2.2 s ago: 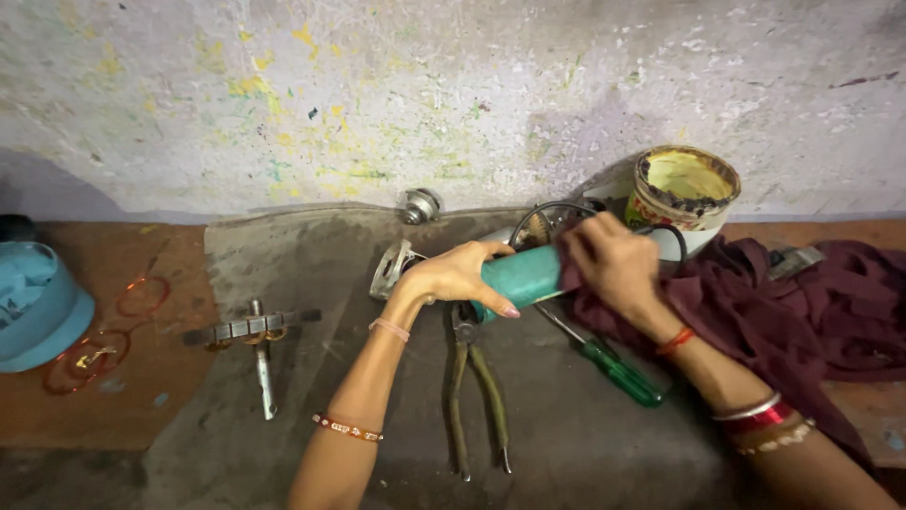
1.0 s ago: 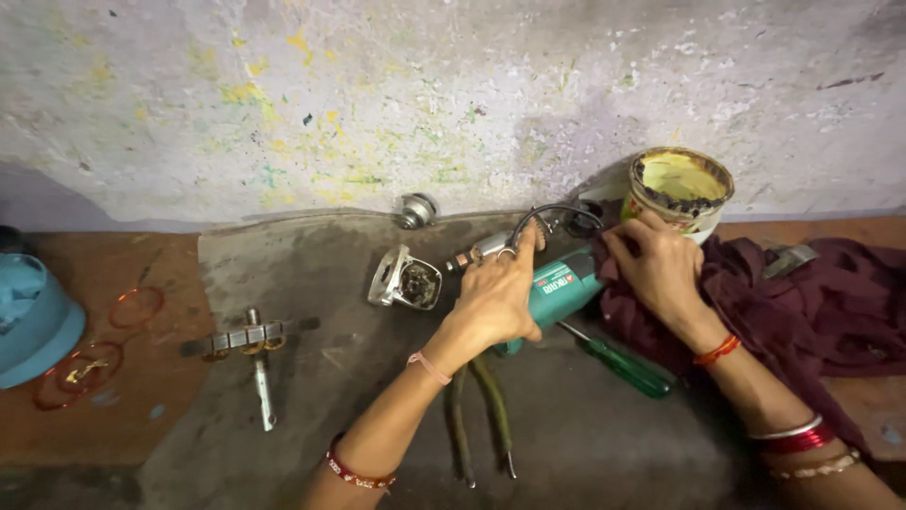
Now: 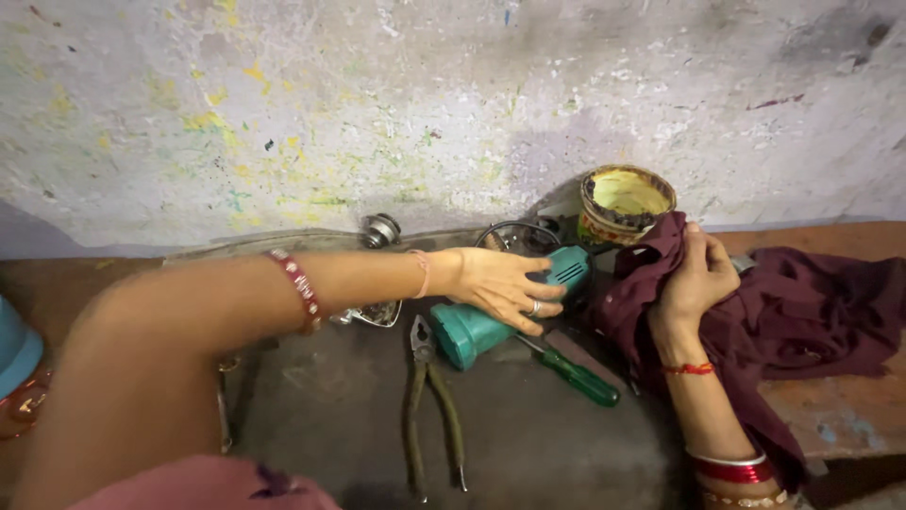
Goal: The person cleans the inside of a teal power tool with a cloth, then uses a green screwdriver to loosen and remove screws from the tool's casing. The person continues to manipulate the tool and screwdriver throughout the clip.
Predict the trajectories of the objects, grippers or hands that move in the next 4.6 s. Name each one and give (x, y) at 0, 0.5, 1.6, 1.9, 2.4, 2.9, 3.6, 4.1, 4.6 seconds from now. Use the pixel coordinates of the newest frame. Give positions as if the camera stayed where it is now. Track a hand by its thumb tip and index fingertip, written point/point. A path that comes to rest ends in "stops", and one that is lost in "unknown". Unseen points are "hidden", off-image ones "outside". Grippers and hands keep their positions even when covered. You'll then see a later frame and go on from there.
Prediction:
teal angle grinder body: (507, 309) (536, 316) (553, 290) (533, 289) (518, 288) (505, 293) stops
maroon cloth: (743, 319) (772, 322) (752, 321) (744, 323) (697, 309) (663, 304) (649, 302) stops
left hand: (517, 314)/(545, 328) (492, 320)/(571, 296) (552, 322)/(535, 279) (536, 324)/(514, 277) (516, 322)/(505, 269) (505, 328)/(483, 294) (488, 338)/(479, 288) (483, 351)/(478, 283) (473, 348)/(471, 262)
right hand: (696, 228)/(682, 236) (701, 223)/(688, 232) (684, 219)/(675, 224) (684, 218)/(684, 222) (554, 267)/(561, 245) (530, 277)/(535, 273) (527, 325)/(502, 254) (539, 317)/(516, 259) (583, 384)/(587, 346)

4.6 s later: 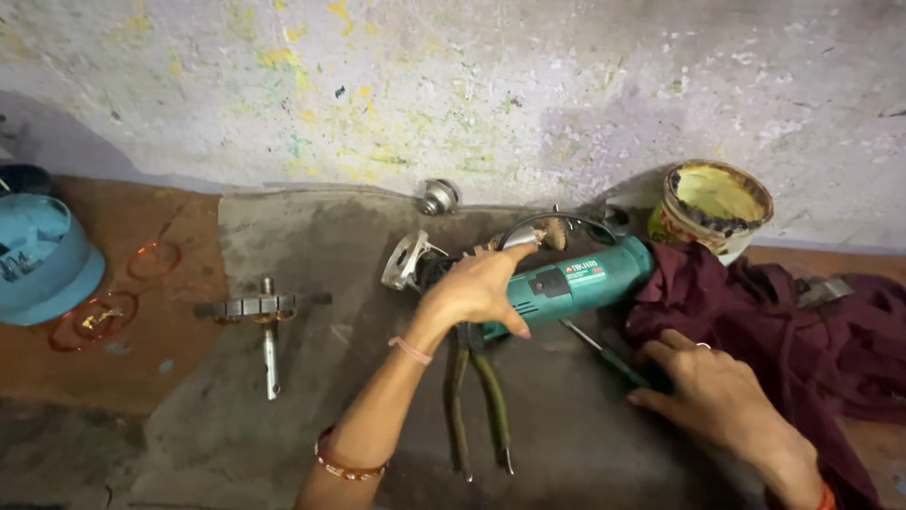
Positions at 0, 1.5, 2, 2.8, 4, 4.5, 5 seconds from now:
green-handled screwdriver: (617, 363) (634, 224) (594, 200) (581, 207) (579, 219) (583, 237) (596, 227)
left hand: (522, 339)/(531, 244) (525, 318)/(525, 249) stops
right hand: (639, 396)/(647, 356) (679, 185)/(675, 200) (607, 147)/(607, 162) (582, 185)/(592, 180) (572, 192)/(577, 171) (630, 183)/(624, 236) (621, 165)/(603, 170)

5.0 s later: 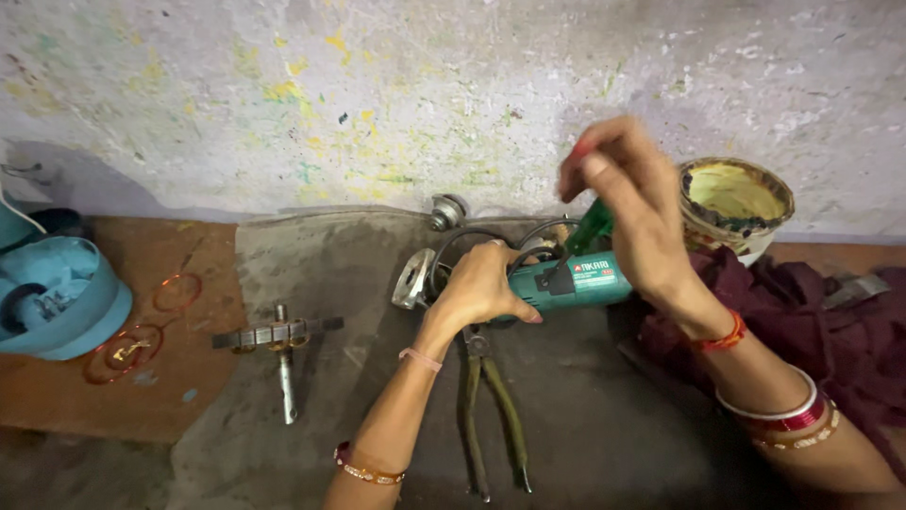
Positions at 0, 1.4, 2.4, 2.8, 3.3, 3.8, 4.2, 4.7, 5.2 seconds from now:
green-handled screwdriver: (589, 228) (574, 232) (564, 232) (575, 233) (582, 229) (580, 224) (585, 242) (582, 220) (569, 234)
left hand: (532, 323)/(530, 263) (548, 251)/(553, 217) (554, 261)/(554, 247) (555, 261)/(559, 241) (514, 277)/(553, 244) (530, 322)/(553, 248) (527, 314)/(548, 254) (533, 307)/(548, 257) (534, 309)/(547, 264)
right hand: (604, 165)/(587, 170) (567, 193)/(597, 169) (567, 214)/(554, 161) (582, 208)/(586, 167) (593, 203)/(597, 166) (578, 185)/(584, 154) (616, 231)/(592, 201) (590, 178)/(586, 129) (592, 217)/(590, 179)

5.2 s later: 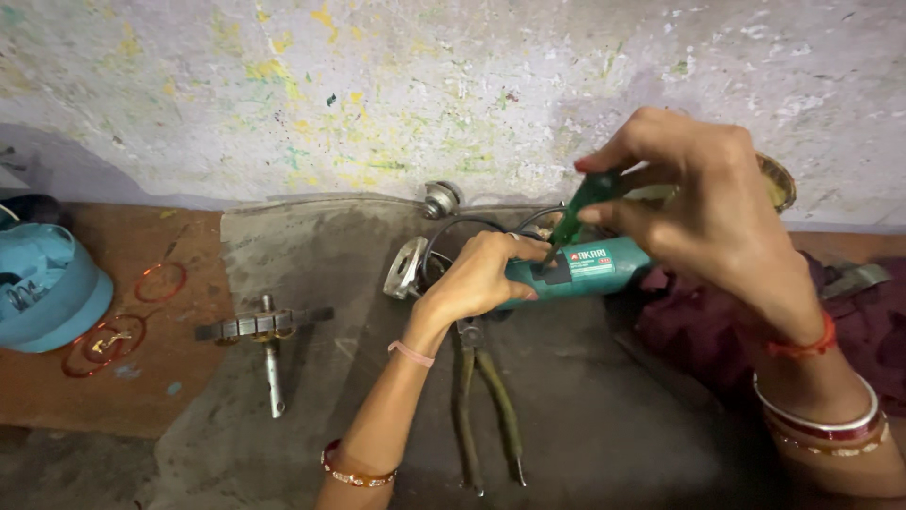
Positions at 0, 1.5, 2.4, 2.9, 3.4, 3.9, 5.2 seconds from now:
green-handled screwdriver: (571, 221) (581, 210) (582, 210) (581, 209) (583, 205) (583, 205) (602, 208)
left hand: (532, 300)/(546, 254) (545, 272)/(547, 256) (512, 268)/(548, 231) (527, 293)/(552, 242) (540, 271)/(547, 253) (545, 256)/(546, 244) (532, 296)/(545, 249)
right hand: (595, 203)/(593, 163) (598, 158)/(587, 140) (580, 145)/(572, 122) (599, 153)/(589, 128) (589, 155)/(602, 114) (584, 164)/(589, 127) (609, 173)/(603, 128)

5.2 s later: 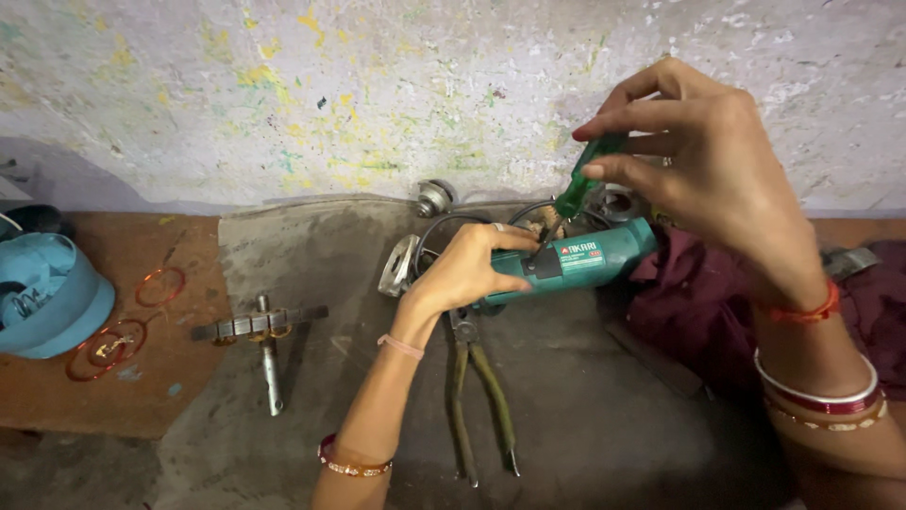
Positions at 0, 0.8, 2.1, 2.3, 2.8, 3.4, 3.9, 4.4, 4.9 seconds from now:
green-handled screwdriver: (572, 200) (558, 206) (572, 231) (609, 243) (609, 275) (627, 292) stops
small metal screw: hidden hidden hidden hidden hidden (532, 264) (550, 238) (567, 214) (566, 215)
left hand: (525, 291)/(536, 245) (544, 290)/(536, 248) (536, 276)/(540, 251) (532, 281)/(538, 262) (536, 272)/(527, 261) (523, 308)/(538, 218) (495, 311)/(528, 223) (542, 294)/(540, 254) (557, 274)/(549, 240)
right hand: (592, 166)/(584, 122) (597, 159)/(588, 131) (600, 186)/(572, 163) (631, 183)/(611, 155) (630, 212)/(614, 201) (573, 238)/(566, 224) (544, 263)/(542, 251) (573, 215)/(566, 218) (573, 216)/(568, 220)

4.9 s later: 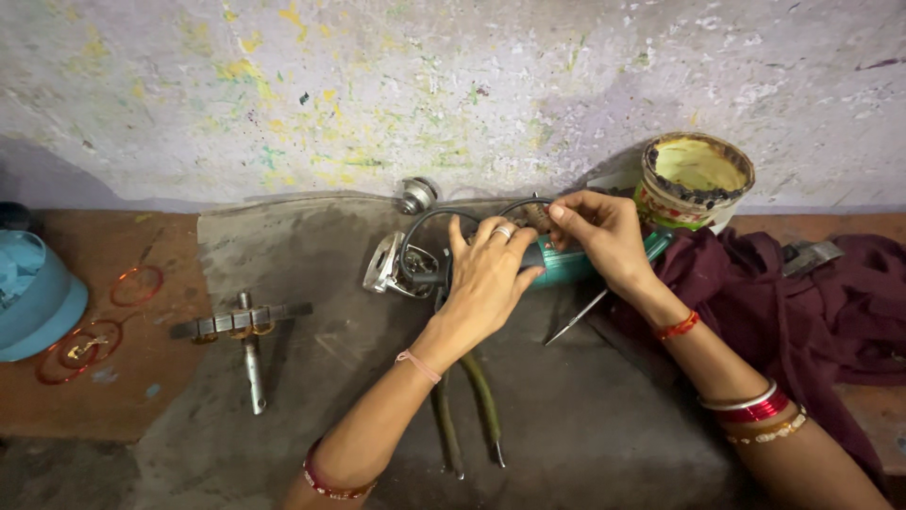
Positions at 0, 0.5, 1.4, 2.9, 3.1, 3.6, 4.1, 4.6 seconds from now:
green-handled screwdriver: (612, 286) (612, 286) (612, 286) (603, 254) (631, 204) (632, 202) (628, 213) (628, 203)
small metal screw: (549, 210) (541, 224) hidden (529, 328) stops
left hand: (541, 269)/(532, 235) (538, 279)/(524, 221) (511, 234)/(524, 211) (536, 294)/(536, 235) stops
right hand: (556, 211)/(551, 214) (547, 234)/(546, 220) (536, 314)/(534, 298) (596, 266)/(594, 255) (637, 186)/(639, 187) (637, 182)/(647, 182) (619, 189)/(653, 201) (625, 185)/(629, 196)

